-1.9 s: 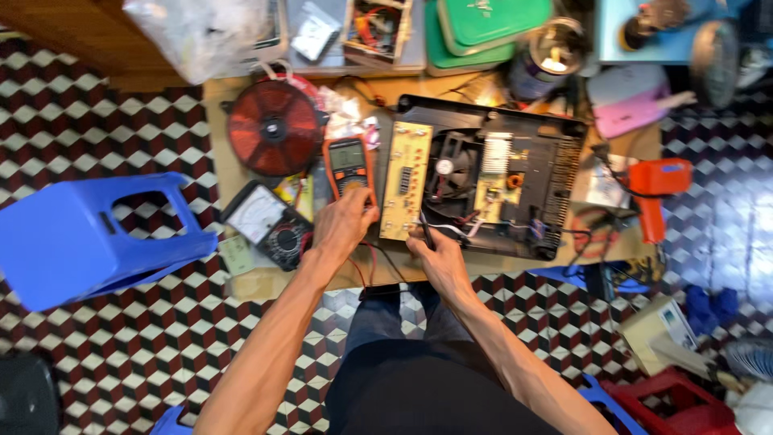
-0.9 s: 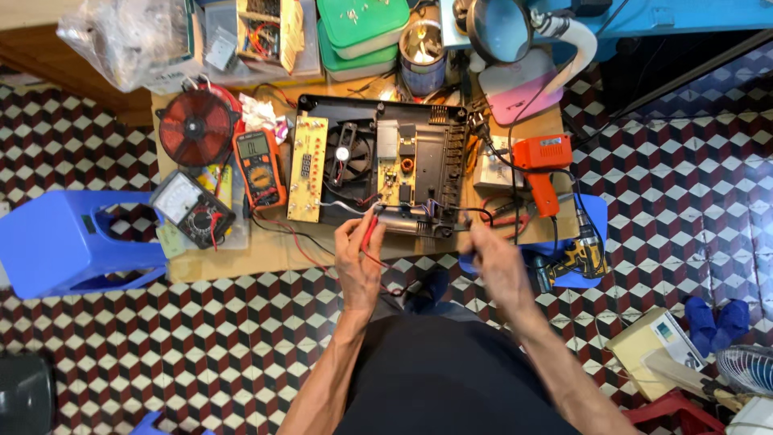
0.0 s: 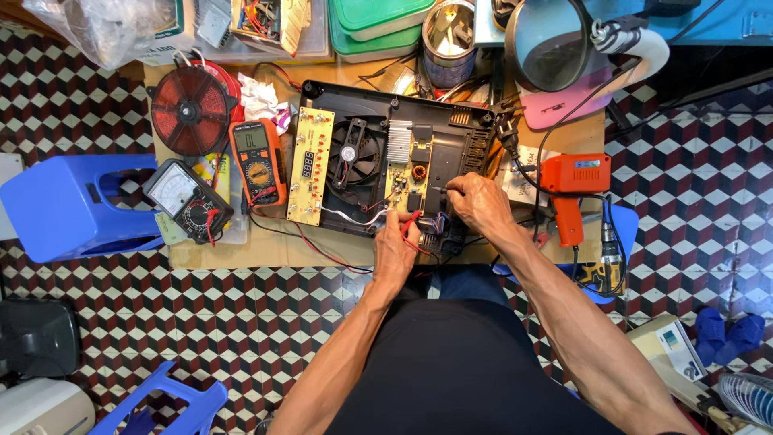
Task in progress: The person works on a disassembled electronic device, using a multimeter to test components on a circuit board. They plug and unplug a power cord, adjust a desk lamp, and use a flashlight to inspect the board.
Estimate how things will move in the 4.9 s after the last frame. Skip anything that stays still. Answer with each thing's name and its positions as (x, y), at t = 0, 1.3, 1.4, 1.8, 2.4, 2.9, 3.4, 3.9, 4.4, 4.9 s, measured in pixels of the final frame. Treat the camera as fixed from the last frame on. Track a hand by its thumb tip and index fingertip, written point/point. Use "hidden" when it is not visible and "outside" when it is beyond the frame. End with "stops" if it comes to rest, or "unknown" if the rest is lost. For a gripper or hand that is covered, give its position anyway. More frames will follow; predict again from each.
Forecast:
red multimeter probe: (409, 224) (411, 222) (411, 221) (410, 221) (409, 223) (410, 225) (409, 225) (405, 223) (442, 232) (495, 278)
black multimeter probe: (449, 190) (435, 196) (434, 195) (434, 195) (434, 194) (433, 194) (432, 192) (426, 189) (472, 181) (490, 196)
left hand: (412, 222)/(405, 216) (416, 225)/(408, 218) (415, 225)/(407, 218) (414, 225)/(406, 219) (413, 226)/(405, 220) (413, 230)/(407, 223) (414, 229)/(408, 222) (408, 226)/(400, 219) (448, 239)/(441, 235) (526, 303)/(537, 285)
right hand: (451, 191)/(449, 186) (441, 196)/(438, 192) (440, 196)/(438, 191) (439, 195)/(439, 190) (438, 194)/(437, 190) (436, 196)/(435, 192) (437, 196)/(435, 192) (431, 191)/(428, 186) (473, 177)/(468, 169) (488, 179)/(484, 180)

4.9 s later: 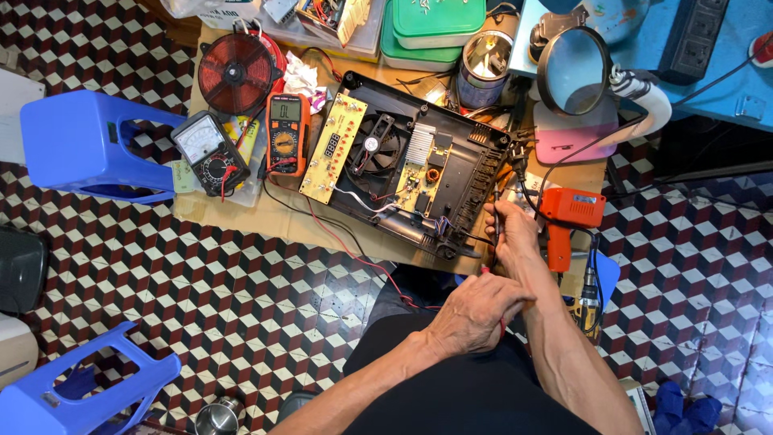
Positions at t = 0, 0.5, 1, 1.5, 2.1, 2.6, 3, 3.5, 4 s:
red multimeter probe: (489, 280) (490, 323) (408, 316) (352, 298) (354, 220) (365, 241) (391, 254) (394, 238) (396, 224)
black multimeter probe: (496, 217) (497, 225) (478, 236) (449, 242) (409, 272) (394, 241) (413, 247) (410, 235) (406, 216)
white ribbon cable: (366, 207) (366, 207) (366, 207) (366, 207) (366, 207) (366, 207) (366, 207) (358, 198) (349, 212)
left hand: (513, 309)/(527, 293) (509, 325)/(520, 309) (421, 328)/(437, 316) (362, 309)/(379, 292) (346, 265)/(357, 263) (323, 264)/(331, 265) (324, 214)/(341, 208) (344, 179)/(346, 176) (335, 202)/(337, 198)
right hand: (498, 201)/(494, 201) (500, 209)/(496, 207) (488, 224)/(489, 219) (460, 232)/(458, 230) (415, 251)/(406, 251) (387, 244)/(374, 244) (410, 241)/(399, 239) (392, 225)/(387, 242) (378, 214)/(379, 225)

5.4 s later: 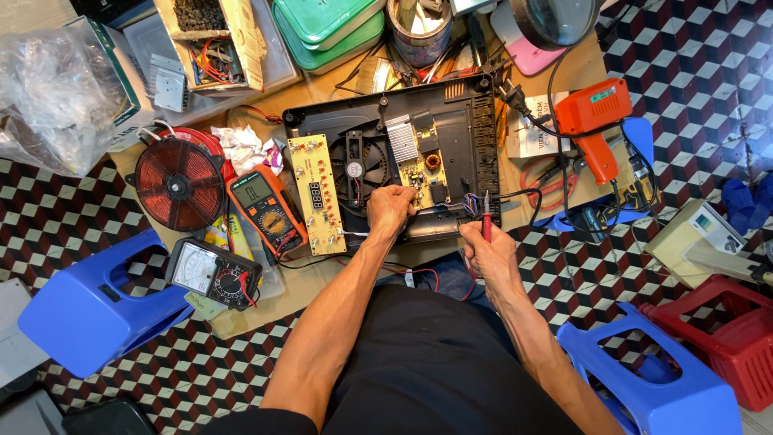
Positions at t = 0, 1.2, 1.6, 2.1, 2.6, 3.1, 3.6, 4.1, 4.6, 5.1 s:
red multimeter probe: (487, 222) (489, 205) (503, 184) (496, 219) (449, 226) (452, 224) (439, 222) (440, 219) (436, 218) (433, 216)
black multimeter probe: (481, 211) hidden (495, 178) (489, 213) (440, 219) (447, 215) (434, 214) hidden hidden hidden
white ribbon cable: hidden (379, 239) (379, 239) (379, 239) (379, 239) (361, 235) (364, 234) (371, 235) stops
left hand: (412, 189)/(413, 195) (325, 197)/(337, 208) (327, 254)/(334, 254) (377, 259)/(374, 246) (382, 264)/(382, 261) (414, 230)/(411, 224) (412, 226)/(415, 222) (422, 225)/(425, 220) (410, 224)/(411, 222) (413, 242)/(418, 229)
right hand: (464, 229)/(462, 231) (468, 209)/(461, 214) (478, 188)/(477, 192) (476, 224)/(474, 220) (436, 231)/(436, 229) (441, 228)/(437, 222) (431, 234)/(424, 225) stops

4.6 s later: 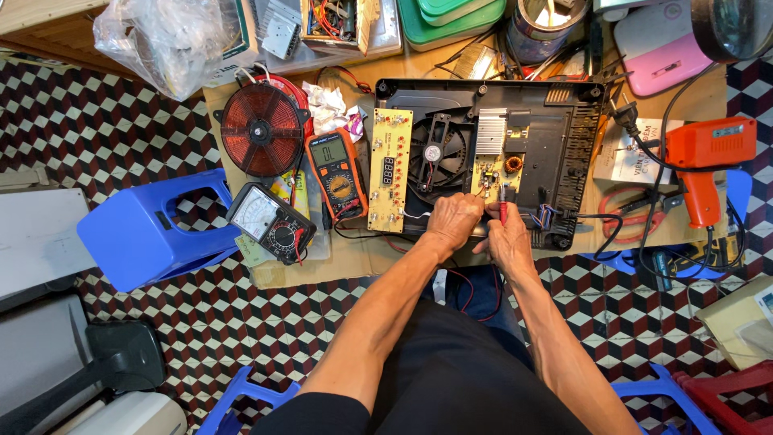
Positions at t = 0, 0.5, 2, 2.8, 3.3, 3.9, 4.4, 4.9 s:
red multimeter probe: (504, 210) (503, 207) (500, 206) (558, 163) (538, 140) (555, 123) (588, 174) (560, 247)
black multimeter probe: hidden hidden hidden (551, 157) (530, 135) (544, 119) (572, 180) (555, 236)
green and yellow circuit board with heatsink: (501, 157) (501, 157) (501, 157) (501, 157) (491, 161) (511, 134) (527, 183) (514, 217)
white ribbon cable: (422, 216) (427, 215) (420, 217) (433, 184) stops
left hand: (472, 212)/(473, 210) (471, 230)/(479, 219) (471, 227)/(473, 211) (419, 147)/(421, 137) (473, 147)/(468, 119) (496, 138)/(484, 115) (515, 207)/(529, 186) (463, 231)/(465, 217)
right hand: (494, 222)/(490, 206) (497, 219)/(490, 209) (492, 218)/(488, 207) (536, 170)/(532, 171) (520, 147)/(518, 145) (539, 135)/(537, 143) (579, 178)/(559, 201) (549, 242)/(539, 237)

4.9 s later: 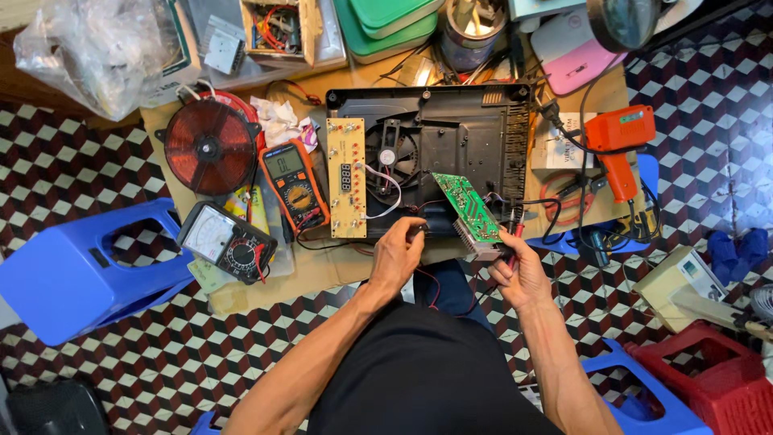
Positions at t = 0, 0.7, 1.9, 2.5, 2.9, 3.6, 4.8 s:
red multimeter probe: (516, 237) (513, 239) (511, 251) (512, 250) (511, 249) (477, 225) (519, 276)
black multimeter probe: (510, 227) (507, 231) (506, 241) (507, 242) (510, 237) (470, 220) (513, 268)
green and yellow circuit board with heatsink: (470, 214) (464, 216) (463, 215) (465, 215) (471, 201) (448, 176) (477, 145)
left hand: (424, 232)/(425, 218) (440, 201)/(440, 197) (438, 199)/(440, 200) (439, 201)/(439, 202) (424, 205)/(425, 196) (428, 194)/(429, 171) (472, 110)/(493, 114)
right hand: (505, 234)/(495, 230) (496, 240)/(488, 232) (498, 239)/(496, 246) (498, 239)/(495, 243) (499, 232)/(490, 227) (459, 224)/(460, 206) (504, 280)/(502, 267)

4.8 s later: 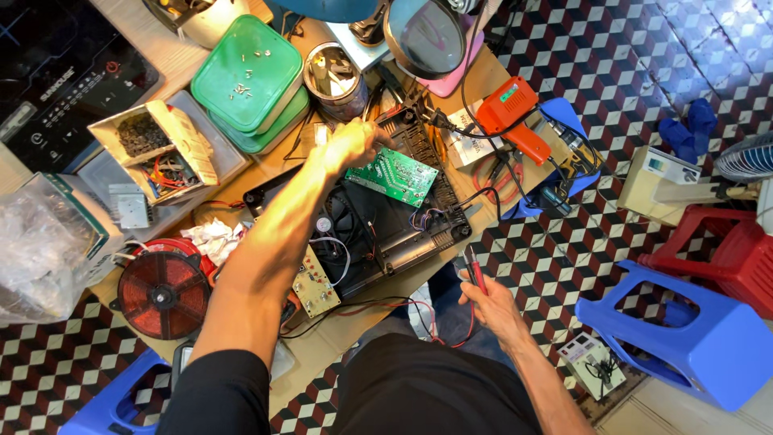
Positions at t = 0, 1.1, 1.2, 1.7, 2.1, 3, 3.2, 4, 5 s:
red multimeter probe: (478, 275) (470, 198) (456, 192) (407, 186) (376, 177) (373, 179) (374, 179) (376, 181) (404, 158)
black multimeter probe: (470, 271) (389, 249) (394, 249) (369, 219) (363, 205) (363, 205) (364, 205) (366, 206) (374, 224)
green and yellow circuit board with heatsink: (393, 173) (378, 180) stops
left hand: (370, 149)/(391, 144) (393, 256)/(397, 253) (397, 253)/(397, 251) (371, 221)/(372, 214) (366, 209)/(360, 201) (364, 212)/(361, 199) (364, 212)/(361, 200) (369, 210)/(364, 200) (382, 208)/(389, 212)
right hand: (465, 287)/(462, 273) (471, 208)/(470, 212) (464, 196)/(476, 208) (411, 188)/(406, 187) (375, 181)/(367, 175) (377, 182)/(366, 177) (377, 181)/(367, 177) (377, 184)/(367, 179) (406, 171)/(402, 168)

